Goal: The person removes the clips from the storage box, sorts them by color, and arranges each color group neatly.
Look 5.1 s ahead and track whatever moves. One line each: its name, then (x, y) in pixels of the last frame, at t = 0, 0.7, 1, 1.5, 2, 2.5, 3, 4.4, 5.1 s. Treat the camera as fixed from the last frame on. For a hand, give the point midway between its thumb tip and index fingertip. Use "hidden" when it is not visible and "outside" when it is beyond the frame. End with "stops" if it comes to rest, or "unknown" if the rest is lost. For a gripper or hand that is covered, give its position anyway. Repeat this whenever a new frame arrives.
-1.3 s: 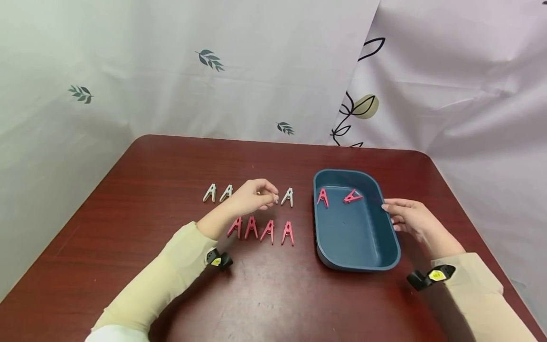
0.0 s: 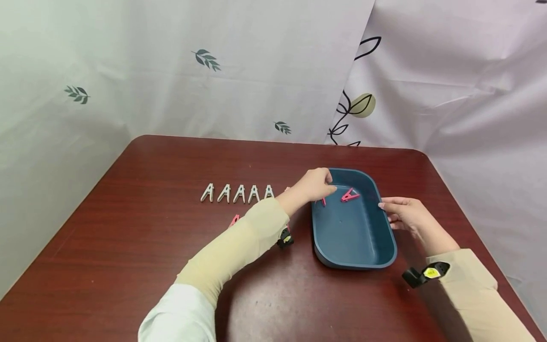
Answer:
pink clothes clip: (323, 201) hidden hidden hidden hidden (339, 191) (341, 193) (333, 196) (310, 192)
left hand: (331, 185) (334, 196) (331, 193) (331, 198) (334, 197) (334, 194) (338, 198) (333, 194) (311, 190)

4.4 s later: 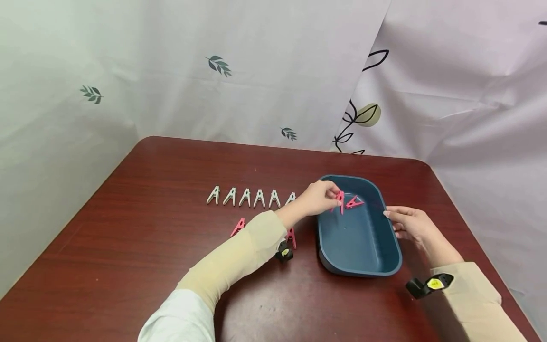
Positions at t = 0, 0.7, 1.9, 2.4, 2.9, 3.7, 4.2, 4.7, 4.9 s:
pink clothes clip: (339, 201) (318, 197) (263, 204) (236, 209) (218, 222) (216, 229) stops
left hand: (340, 199) (318, 195) (260, 203) (233, 209) (215, 222) (212, 230) (210, 224) (232, 204) (249, 196)

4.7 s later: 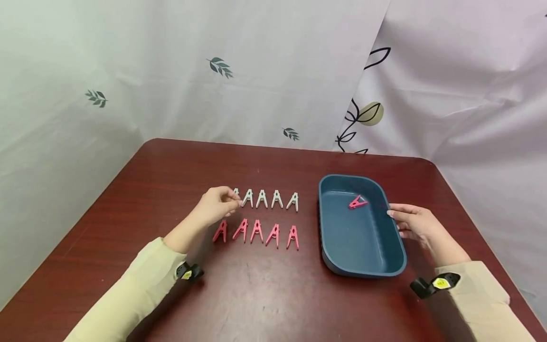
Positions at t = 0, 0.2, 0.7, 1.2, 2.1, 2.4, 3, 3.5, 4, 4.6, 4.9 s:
left hand: (234, 204) (251, 196) (287, 187) (318, 178) (355, 173) (357, 175) (363, 181) (359, 190) (357, 203) (354, 207) (353, 207)

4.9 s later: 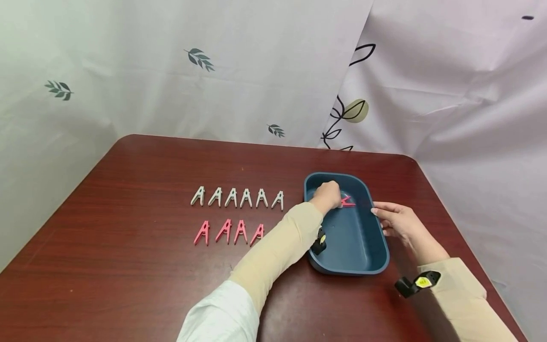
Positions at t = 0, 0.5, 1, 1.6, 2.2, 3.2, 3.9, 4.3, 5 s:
pink clothes clip: (346, 202) (348, 199) (350, 199) (355, 198) (358, 192) (342, 193) (319, 188) (306, 187) (270, 186)
left hand: (339, 206) (340, 199) (346, 201) (354, 197) (358, 187) (342, 183) (322, 178) (308, 176) (272, 176)

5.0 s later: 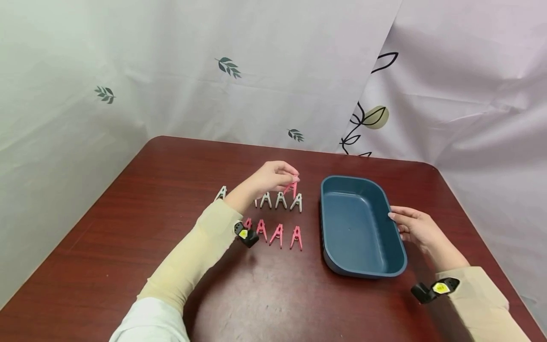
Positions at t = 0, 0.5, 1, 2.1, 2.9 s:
pink clothes clip: (291, 187) (265, 195) (237, 198) (208, 222) (206, 223)
left hand: (294, 178) (266, 184) (236, 190) (208, 215) (206, 192)
right hand: (389, 212) (388, 212) (389, 212) (387, 211) (396, 184)

